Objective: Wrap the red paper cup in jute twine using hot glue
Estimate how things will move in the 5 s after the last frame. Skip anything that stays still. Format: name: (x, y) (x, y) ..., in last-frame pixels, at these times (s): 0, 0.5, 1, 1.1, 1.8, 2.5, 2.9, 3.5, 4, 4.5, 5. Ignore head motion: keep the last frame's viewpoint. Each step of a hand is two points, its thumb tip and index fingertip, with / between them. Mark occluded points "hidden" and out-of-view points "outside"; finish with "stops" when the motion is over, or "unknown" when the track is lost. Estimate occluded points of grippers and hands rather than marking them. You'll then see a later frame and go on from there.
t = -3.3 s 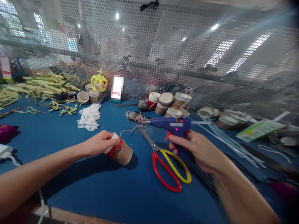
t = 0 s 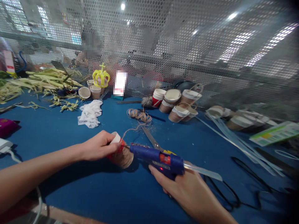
red paper cup wrapped in twine: (121, 153) (119, 153) (120, 154) (121, 153) (120, 153) (121, 153) (120, 150) (121, 152) (121, 153) (125, 160) (125, 162)
blue hot glue gun: (159, 160) (154, 168) (158, 162) (159, 161) (158, 161) (158, 159) (151, 170) (183, 125) (176, 135) (183, 140) (183, 140)
left hand: (120, 145)/(120, 155) (123, 144)/(126, 152) (122, 145)/(126, 154) (121, 145)/(122, 155) (121, 145)/(121, 155) (121, 144)/(118, 154) (122, 143)/(126, 152) (121, 145)/(115, 154) (122, 147)/(115, 157) (123, 154)/(115, 163) (127, 151)/(124, 158)

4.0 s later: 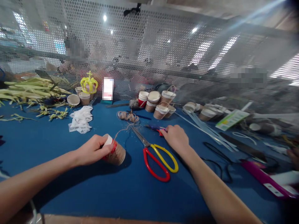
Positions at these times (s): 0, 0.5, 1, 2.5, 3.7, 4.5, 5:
red paper cup wrapped in twine: (114, 151) (117, 156) (117, 158) (116, 148) (117, 144) (119, 154) (115, 151)
left hand: (113, 146)/(108, 156) (115, 151)/(108, 160) (118, 148)/(116, 156) (115, 141)/(114, 149) (116, 145)/(117, 143) (120, 149)/(118, 152) (116, 144)/(116, 148)
right hand: (157, 128)/(156, 129) (118, 136)/(118, 139) (125, 134)/(125, 139) unknown

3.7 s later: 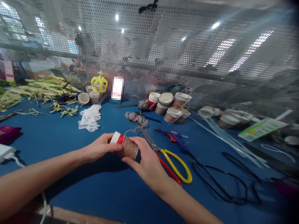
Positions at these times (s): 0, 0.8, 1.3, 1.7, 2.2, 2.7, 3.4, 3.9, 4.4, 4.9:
red paper cup wrapped in twine: (125, 146) (127, 157) (123, 153) (123, 151) (123, 151) (122, 152) (122, 151) (123, 153) stops
blue hot glue gun: (174, 137) (174, 137) (173, 136) (173, 136) (171, 139) (156, 158) (152, 165) (153, 164) (156, 162) (157, 159)
left hand: (124, 147)/(125, 145) (128, 152)/(125, 155) (125, 146)/(124, 150) (125, 146)/(124, 149) (123, 144)/(123, 148) (124, 145)/(125, 149) (126, 146)/(126, 150) (126, 146)/(126, 150) (126, 146)/(126, 151) (125, 147)/(127, 153)
right hand: (125, 157)/(128, 140) (133, 134)/(124, 135) (156, 128)/(157, 132) (176, 143)/(179, 143) (160, 148)/(164, 157) (149, 163)/(149, 164) (148, 169)/(149, 174) (148, 169)/(151, 173) (150, 166)/(151, 169) (151, 164)/(152, 168)

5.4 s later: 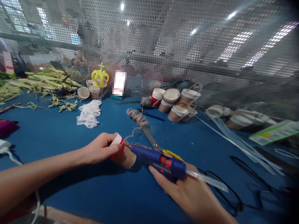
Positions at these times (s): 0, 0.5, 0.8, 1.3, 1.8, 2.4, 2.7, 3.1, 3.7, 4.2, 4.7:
blue hot glue gun: (160, 162) (154, 172) (155, 171) (159, 165) (156, 171) (160, 165) (156, 171) (154, 175) (160, 159) (154, 176) (160, 165)
right hand: (153, 165)/(154, 171) (150, 175)/(152, 183) (150, 175)/(152, 182) (152, 168)/(153, 172) (150, 173)/(152, 177) (152, 168)/(153, 171) (150, 173)/(153, 179) (150, 177)/(152, 182) (151, 166)/(153, 171) (149, 178)/(153, 185) (152, 167)/(153, 171)

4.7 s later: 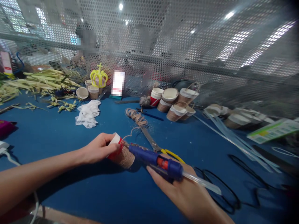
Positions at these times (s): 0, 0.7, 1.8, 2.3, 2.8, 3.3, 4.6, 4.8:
red paper cup wrapped in twine: (121, 153) (117, 142) (122, 155) (122, 157) (123, 159) (123, 158) (121, 140) (120, 140)
blue hot glue gun: (157, 163) (184, 129) (177, 137) stops
left hand: (122, 147)/(125, 152) (116, 135)/(117, 139) (119, 150)/(114, 155) (121, 145)/(119, 151) (123, 149)/(120, 154) (122, 150)/(119, 155) (119, 146)/(122, 137) (119, 144)/(122, 137)
right hand: (150, 166)/(151, 169) (175, 134)/(179, 141) (124, 136)/(122, 136) (130, 135)/(129, 139) (129, 136)/(129, 141) (127, 138)/(127, 144) (128, 137)/(127, 133) (127, 137)/(127, 133)

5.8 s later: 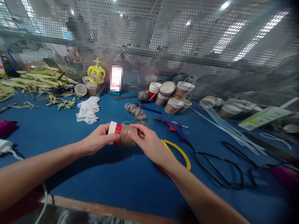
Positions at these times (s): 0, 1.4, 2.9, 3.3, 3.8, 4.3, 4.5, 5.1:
red paper cup wrapped in twine: (122, 134) (121, 138) (124, 147) (124, 147) (129, 156) (130, 160) (128, 153) (127, 147)
bundle of jute twine: (136, 112) (136, 112) (136, 112) (136, 112) (136, 111) (133, 107) (132, 110) (136, 106)
left hand: (122, 136)/(124, 132) (121, 129)/(123, 133) (127, 147)/(127, 146) (125, 149)/(126, 148) (126, 163)/(132, 161) (129, 166)/(136, 163) (128, 153)/(132, 151) (126, 149)/(130, 145)
right hand: (129, 131)/(128, 127) (128, 132)/(124, 127) (129, 136)/(128, 137) (129, 137)/(127, 137) (127, 122)/(127, 126) (121, 93)/(122, 92) (122, 100)/(124, 99) (175, 125)/(177, 127)

